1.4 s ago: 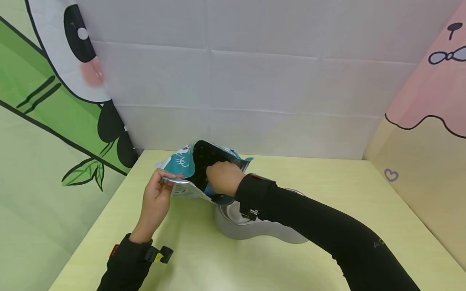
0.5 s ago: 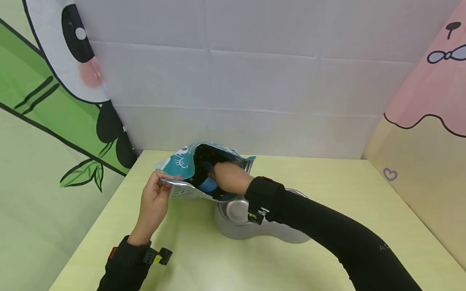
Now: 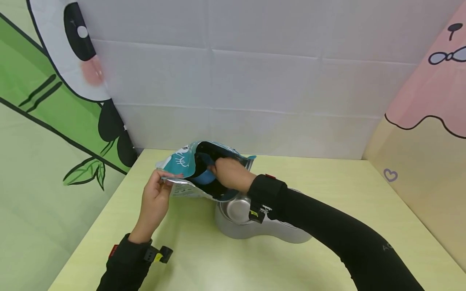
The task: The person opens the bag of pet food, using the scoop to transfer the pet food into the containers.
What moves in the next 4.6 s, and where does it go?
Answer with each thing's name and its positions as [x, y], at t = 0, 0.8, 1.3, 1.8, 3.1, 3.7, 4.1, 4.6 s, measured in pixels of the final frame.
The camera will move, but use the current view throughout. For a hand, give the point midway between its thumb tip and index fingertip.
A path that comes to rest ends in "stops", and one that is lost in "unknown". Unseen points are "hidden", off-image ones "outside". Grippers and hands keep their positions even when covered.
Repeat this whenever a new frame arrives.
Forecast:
blue plastic scoop: [206, 175] [198, 176] [198, 177] [200, 176] [213, 172] [214, 171] [217, 168] [221, 169]
right hand: [208, 174] [203, 178] [203, 179] [210, 179] [230, 178] [233, 180] [238, 177] [243, 178]

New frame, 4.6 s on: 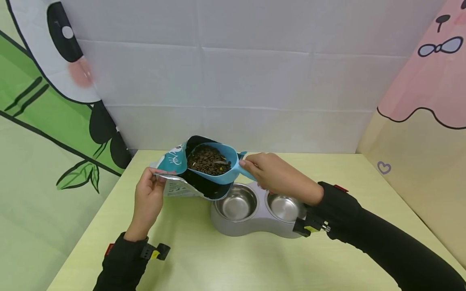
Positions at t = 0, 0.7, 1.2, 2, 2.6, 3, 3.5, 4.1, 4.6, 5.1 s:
blue plastic scoop: [216, 163] [225, 159] [224, 160] [237, 165] [247, 166] [265, 167] [286, 163] [294, 163] [299, 167] [303, 178]
right hand: [239, 171] [251, 168] [249, 169] [262, 174] [273, 174] [289, 176] [306, 175] [313, 175] [318, 178] [320, 184]

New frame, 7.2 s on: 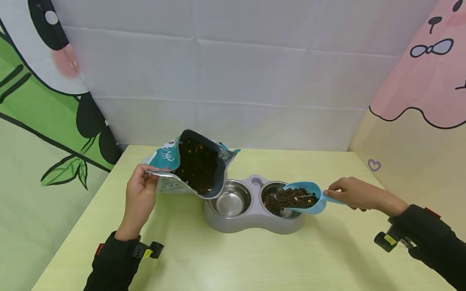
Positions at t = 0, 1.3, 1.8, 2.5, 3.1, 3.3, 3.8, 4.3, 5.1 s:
blue plastic scoop: [307, 197] [313, 195] [309, 188] [306, 187] [306, 180] [305, 178] [300, 171] [291, 167] [280, 161]
right hand: [316, 194] [322, 192] [318, 187] [316, 186] [320, 181] [319, 180] [316, 172] [309, 169] [303, 163]

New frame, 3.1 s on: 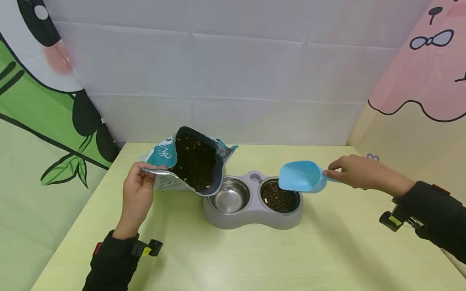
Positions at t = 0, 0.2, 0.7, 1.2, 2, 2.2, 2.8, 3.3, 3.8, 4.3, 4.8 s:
blue plastic scoop: [304, 176] [302, 175] [298, 167] [289, 164] [278, 158] [275, 158] [265, 160] [252, 160] [237, 161] [232, 161] [228, 162]
right hand: [318, 177] [317, 176] [314, 169] [307, 165] [300, 160] [298, 158] [291, 161] [279, 162] [259, 159] [248, 156] [246, 157]

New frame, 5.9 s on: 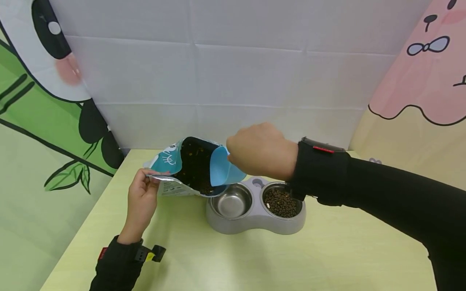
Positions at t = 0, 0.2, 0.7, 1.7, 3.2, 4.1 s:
blue plastic scoop: [226, 167] [226, 167] [220, 171] [217, 180] [212, 185] [207, 187]
right hand: [235, 159] [233, 159] [230, 158] [214, 162] [207, 169] [202, 173]

